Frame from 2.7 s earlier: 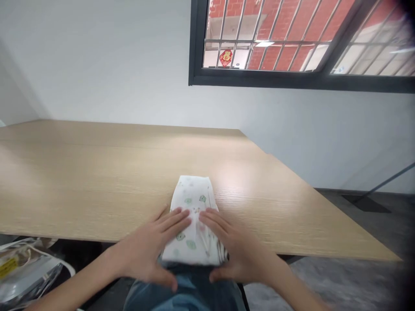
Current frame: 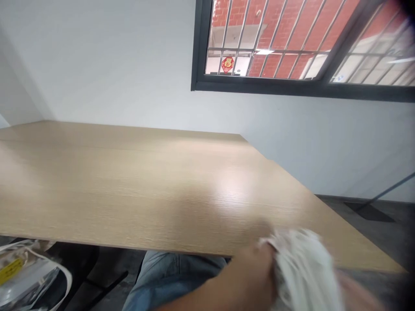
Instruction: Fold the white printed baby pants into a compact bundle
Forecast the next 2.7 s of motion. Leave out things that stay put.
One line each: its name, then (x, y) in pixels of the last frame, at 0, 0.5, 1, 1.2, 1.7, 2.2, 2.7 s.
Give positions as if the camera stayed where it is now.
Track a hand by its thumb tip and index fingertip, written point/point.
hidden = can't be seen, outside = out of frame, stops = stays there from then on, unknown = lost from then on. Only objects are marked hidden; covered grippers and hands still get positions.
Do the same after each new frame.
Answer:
white printed baby pants: (303, 272) (343, 276) (210, 216) (192, 215) (195, 200) (191, 197) (195, 201)
left hand: (289, 279)/(297, 259) (320, 281)/(324, 244) (168, 153)/(174, 142) (165, 175)/(172, 177) (180, 169)/(179, 163) (170, 229)/(171, 210) (182, 228)/(183, 222)

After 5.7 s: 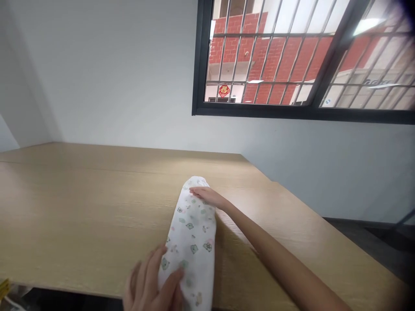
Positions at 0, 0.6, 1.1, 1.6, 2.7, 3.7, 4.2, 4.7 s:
white printed baby pants: (192, 242) (195, 245) (196, 239) (194, 284) (195, 248) (197, 257) (195, 248) (195, 251)
right hand: (193, 190)/(186, 190) (191, 194)/(188, 193) outside/(202, 291) (220, 287)/(200, 267) outside/(178, 275) (217, 264)/(214, 258) (207, 242)/(200, 224) (210, 305)/outside

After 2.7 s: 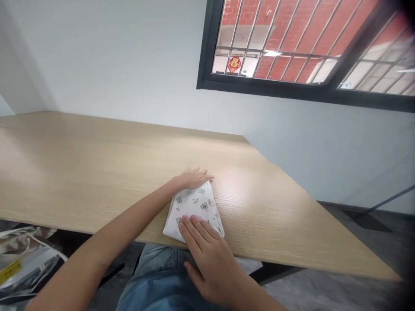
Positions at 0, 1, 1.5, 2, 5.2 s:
white printed baby pants: (193, 210) (195, 215) (193, 209) (194, 211) (260, 211)
left hand: (210, 180)/(214, 179) (176, 204)/(176, 218) (192, 203)/(195, 188) (193, 185)/(189, 190) (250, 143)/(259, 152)
right hand: (188, 262)/(178, 226) (212, 220)/(210, 216) (205, 205)/(199, 191) (204, 246)/(197, 254) unknown

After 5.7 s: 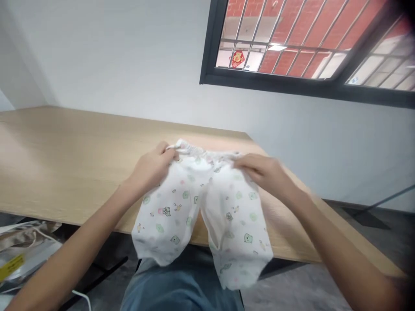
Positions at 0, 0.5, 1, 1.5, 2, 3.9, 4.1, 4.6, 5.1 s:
white printed baby pants: (206, 206) (206, 194) (205, 194) (204, 194) (204, 194) (196, 203) (196, 203) (197, 191) (202, 230)
left hand: (167, 159)/(175, 161) (185, 166)/(184, 160) (188, 207)/(187, 198) (214, 221)/(207, 223) (286, 272)/(276, 235) (206, 260)/(210, 231) (184, 254)/(208, 238) (181, 221)/(193, 220) (178, 248)/(197, 223)
right hand: (243, 165)/(233, 170) (223, 164)/(217, 161) (177, 176)/(169, 175) (205, 169)/(197, 165) (220, 167)/(216, 160) (195, 162)/(193, 162) (194, 165)/(195, 169) (211, 236)/(209, 233) (233, 251)/(210, 230)

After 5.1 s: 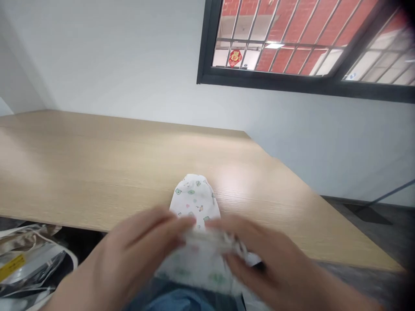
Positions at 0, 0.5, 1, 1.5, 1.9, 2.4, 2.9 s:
white printed baby pants: (197, 229) (195, 202) (195, 209) (194, 205) (196, 223) (198, 205) (196, 208)
left hand: (173, 247)/(192, 222) (189, 172)/(193, 164) (216, 178)/(218, 178) (192, 200)/(195, 202) (177, 240)/(184, 236) (183, 187)/(178, 177) (161, 200)/(159, 190)
right hand: (227, 249)/(204, 228) (211, 178)/(202, 172) (193, 254)/(183, 226) (205, 232)/(200, 210) (218, 250)/(209, 236) (216, 193)/(216, 188) (245, 214)/(237, 211)

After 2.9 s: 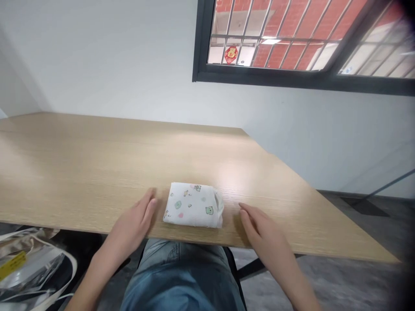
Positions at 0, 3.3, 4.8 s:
white printed baby pants: (193, 206) (230, 206) (199, 198)
left hand: (157, 199)/(156, 189) (177, 150)/(191, 154) (172, 234)/(175, 227)

